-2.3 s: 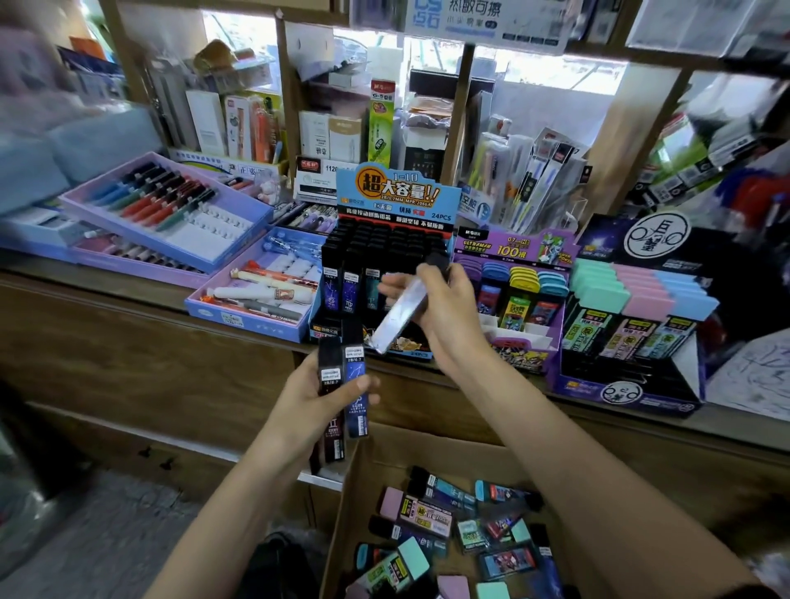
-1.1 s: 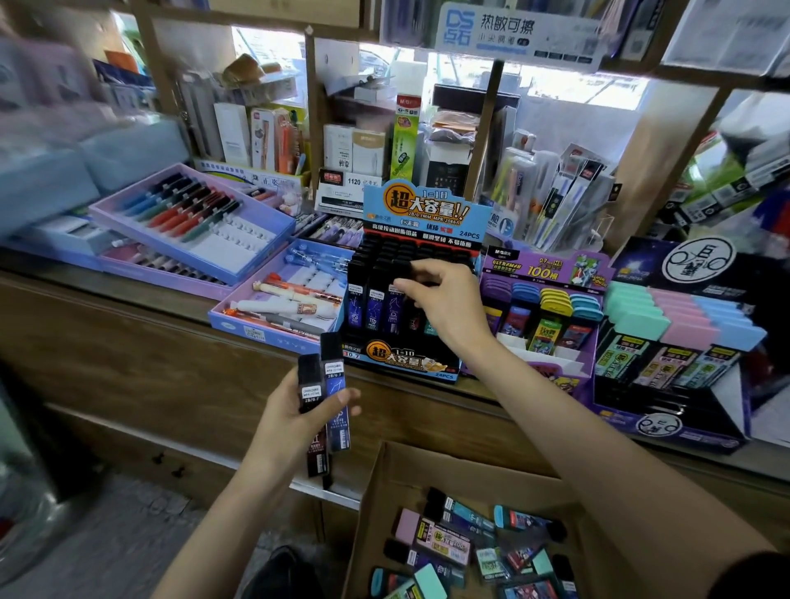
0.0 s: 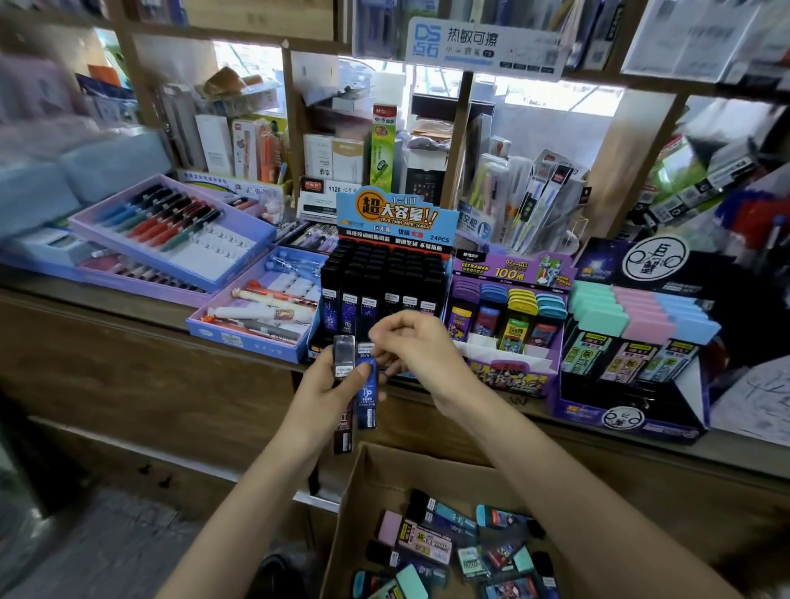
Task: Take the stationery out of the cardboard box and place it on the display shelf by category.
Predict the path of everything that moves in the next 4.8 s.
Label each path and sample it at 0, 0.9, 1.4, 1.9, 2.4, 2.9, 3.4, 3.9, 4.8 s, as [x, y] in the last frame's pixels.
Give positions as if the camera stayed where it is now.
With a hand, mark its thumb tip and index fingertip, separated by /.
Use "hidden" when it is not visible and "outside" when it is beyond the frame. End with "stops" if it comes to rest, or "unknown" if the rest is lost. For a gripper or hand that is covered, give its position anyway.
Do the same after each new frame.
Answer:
black-capped blue lead tube: [367, 377] [388, 305] [388, 317] stops
black and red lead tube: [343, 395] [313, 393] [329, 382] [387, 335] [408, 319] stops
left hand: [369, 363]/[376, 348] [327, 352]/[328, 351] [341, 348]/[346, 346] [390, 315]/[395, 307] [371, 361]/[365, 334] [370, 366]/[369, 337] [433, 555]/[430, 527] outside/[391, 561] outside
right hand: [369, 331]/[369, 331] [391, 286]/[393, 275] [393, 294]/[402, 318] [390, 324]/[397, 319] [415, 306]/[416, 300] [417, 315]/[423, 305] [512, 546]/[502, 523] outside outside

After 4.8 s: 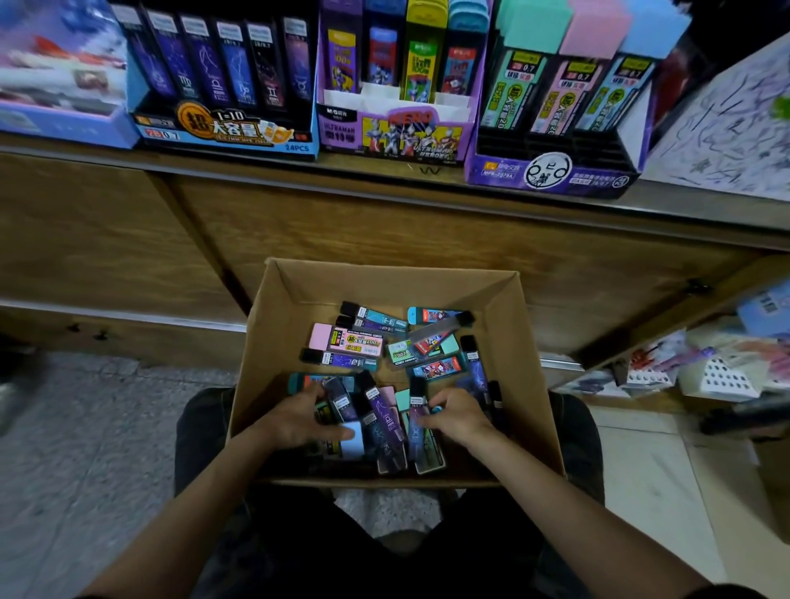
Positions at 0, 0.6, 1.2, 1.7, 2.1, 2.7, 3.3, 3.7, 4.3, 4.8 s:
teal Ultraman lead case: hidden [450, 431] [432, 404] [411, 394] [422, 355] [442, 156] [475, 20] [472, 13] [460, 45] [459, 49]
black-capped purple lead tube: hidden hidden [345, 327] [352, 311] [343, 300] [276, 188] hidden hidden hidden [362, 27]
black-capped pastel blue lead tube: [417, 417] [417, 404] [409, 338] [386, 320] [358, 303] [295, 187] [310, 102] [320, 95] [339, 90] [326, 112]
wide mint-capped lead case: [423, 435] [418, 419] [399, 346] [378, 334] [351, 318] [248, 168] [257, 22] outside outside [305, 44]
wide blue-capped lead case: [331, 441] [331, 425] [351, 382] [371, 379] [350, 364] [289, 276] [301, 206] [310, 197] [324, 199] [331, 217]
left hand: [352, 432]/[342, 389] [347, 426]/[352, 396] [361, 356]/[360, 342] [394, 344]/[389, 326] [365, 325]/[357, 313] [303, 225]/[299, 204] [317, 148]/[315, 125] [327, 137]/[323, 113] [344, 136]/[340, 111] [337, 135]/[347, 137]
right hand: [413, 420]/[424, 411] [417, 411]/[421, 404] [407, 350]/[404, 341] [387, 325]/[391, 314] [433, 299]/[426, 315] [458, 55]/[457, 92] outside outside [431, 21]/outside [408, 53]/[399, 47]

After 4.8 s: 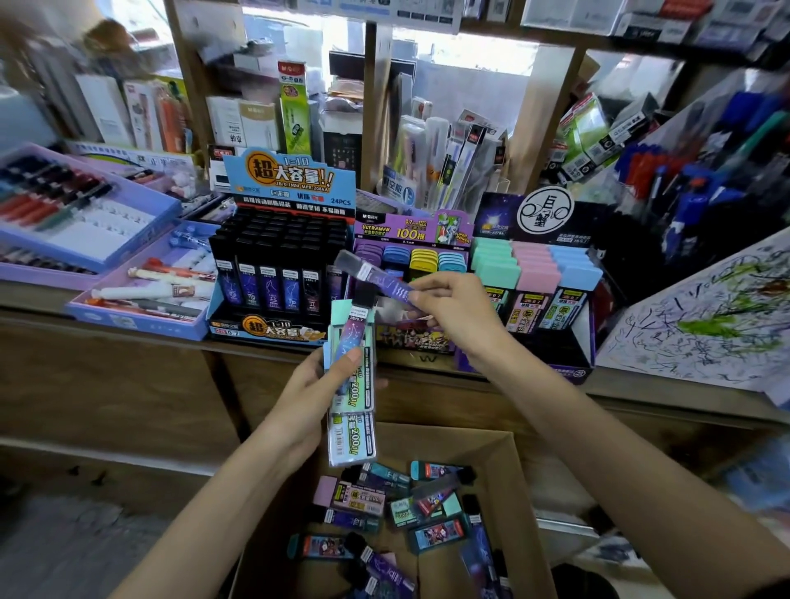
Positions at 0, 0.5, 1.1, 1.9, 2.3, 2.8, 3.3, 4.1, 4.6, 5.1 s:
black-capped purple lead tube: [380, 279] [338, 308] [334, 272] [335, 271] [330, 287] hidden hidden hidden [331, 290] [331, 290]
black-capped pastel blue lead tube: [352, 333] [313, 315] [264, 299] [257, 300] [258, 301] [295, 308] [357, 278] [228, 269] [226, 285] [231, 286]
wide mint-capped lead case: [352, 358] [318, 327] [263, 326] [256, 328] [257, 328] [292, 341] [308, 332] [136, 326] [139, 327] [189, 328]
wide blue-capped lead case: [349, 410] [328, 368] [271, 370] [263, 371] [265, 371] [289, 388] [306, 385] [157, 392] [160, 397] [198, 396]
left hand: [359, 355]/[365, 344] [333, 321]/[333, 316] [277, 323]/[271, 311] [267, 328]/[269, 312] [268, 327]/[271, 312] [304, 334]/[311, 325] [328, 364]/[317, 323] [167, 358]/[169, 333] [174, 355]/[174, 331] [218, 359]/[220, 331]
right hand: [411, 294]/[405, 290] [360, 352]/[351, 316] [334, 259]/[341, 256] [339, 263]/[340, 260] [331, 274]/[342, 271] [290, 297]/[305, 291] [359, 265]/[356, 266] [232, 261]/[235, 269] [225, 277]/[233, 280] [197, 299]/[214, 295]

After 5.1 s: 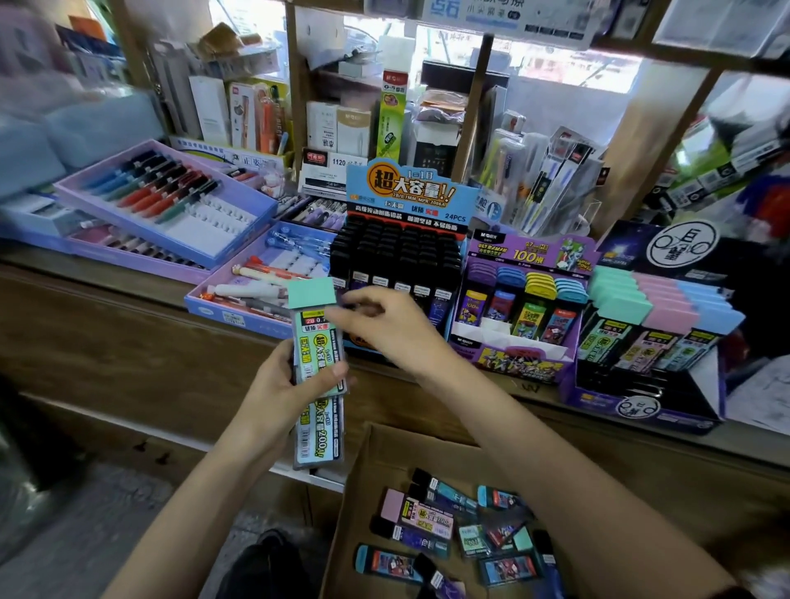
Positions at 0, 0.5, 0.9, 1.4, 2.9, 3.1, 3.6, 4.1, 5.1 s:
wide mint-capped lead case: [318, 337] [476, 316] [648, 299] [606, 332] hidden [633, 338] stops
wide blue-capped lead case: [317, 405] [451, 386] [510, 375] [525, 371] [623, 327] [710, 320] [707, 346] [701, 348] [692, 358]
wide mint-capped lead case: hidden hidden hidden hidden [436, 360] [451, 354] [491, 362] [502, 365] [593, 330]
left hand: [342, 371]/[334, 340] [478, 406]/[464, 335] [539, 380]/[524, 333] [557, 375]/[538, 327] [492, 342]/[499, 329] [512, 334]/[519, 323] [574, 345]/[573, 328] [584, 346]/[592, 332] [558, 364]/[543, 324]
right hand: [326, 308]/[333, 304] [480, 305]/[476, 292] [654, 302]/[661, 284] [613, 338]/[607, 316] [633, 307]/[646, 295] [722, 301]/[734, 292] [720, 339]/[718, 328] [727, 340]/[732, 313] [667, 313]/[673, 304]

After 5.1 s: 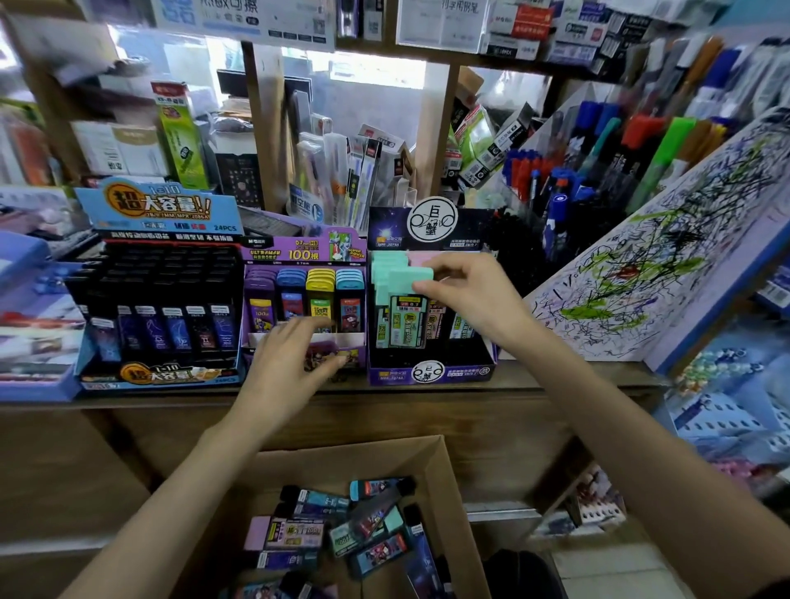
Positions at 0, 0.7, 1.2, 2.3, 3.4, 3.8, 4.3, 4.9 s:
wide mint-capped lead case: [407, 309] [393, 324] stops
black-capped grey-backed lead tube: [384, 500] [384, 500] [384, 500] hidden [364, 574] [348, 586] [374, 559] [373, 561]
blue Ultraman lead case: hidden [370, 513] hidden hidden hidden hidden [364, 578] [366, 584]
wide mint-capped lead case: [365, 529] [365, 529] [365, 529] [365, 529] [369, 549] [363, 549] [376, 542] [377, 547]
wide pink-capped lead case: [285, 534] [285, 534] [285, 534] [285, 534] [270, 560] [282, 554] [312, 546] [338, 561]
black-capped teal lead tube: [315, 498] [315, 498] [315, 498] [325, 505] [319, 552] [313, 553] [332, 546] [342, 557]
teal Ultraman lead case: [377, 488] [377, 488] [377, 488] [379, 494] [358, 514] stops
black-capped purple-green lead tube: [276, 559] [276, 559] [276, 559] hidden [322, 580] [313, 584] [321, 571] hidden
left hand: [344, 352]/[331, 316] [335, 364]/[330, 340] [327, 370]/[324, 339] [333, 524]/[331, 497] [319, 547]/[281, 523] [307, 553]/[253, 536] [326, 550]/[284, 519] [349, 539]/[350, 543]
right hand: [410, 284]/[409, 276] [397, 307]/[396, 293] [407, 308]/[412, 278] [371, 512]/[372, 489] [359, 558]/[390, 526] [338, 572]/[375, 545] [373, 539]/[376, 538] [367, 549]/[372, 545]

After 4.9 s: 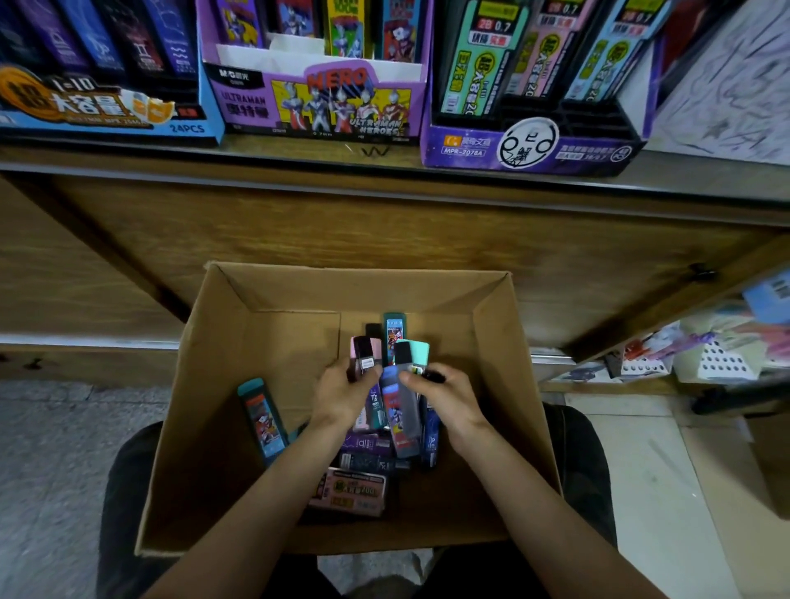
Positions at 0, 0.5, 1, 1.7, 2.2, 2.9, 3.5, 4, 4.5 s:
black-capped indigo lead tube: [432, 426] [429, 396] [407, 402] [387, 327] outside outside outside stops
black-capped grey-backed lead tube: [406, 389] [423, 356] [387, 372] [269, 309] outside outside outside [47, 107] [239, 3]
blue Ultraman lead case: [399, 411] [404, 378] [375, 391] [270, 344] [65, 248] outside outside [107, 202] [179, 171]
wide mint-capped lead case: [411, 377] [423, 344] [394, 359] [280, 292] [42, 156] outside outside [48, 112] [150, 79]
wide pink-capped lead case: [367, 385] [369, 384] [362, 397] [220, 374] outside outside outside outside [70, 170]
left hand: [377, 365]/[378, 368] [378, 343]/[383, 353] [400, 375]/[391, 365] [292, 318]/[285, 300] [77, 200]/[91, 202] outside outside/[6, 172] [95, 126]/[139, 144] [183, 105]/[187, 112]
right hand: [397, 376]/[403, 374] [418, 344]/[418, 342] [400, 346]/[392, 349] [392, 290]/[394, 273] outside outside outside [140, 112]/[148, 117] [279, 21]/[266, 22]

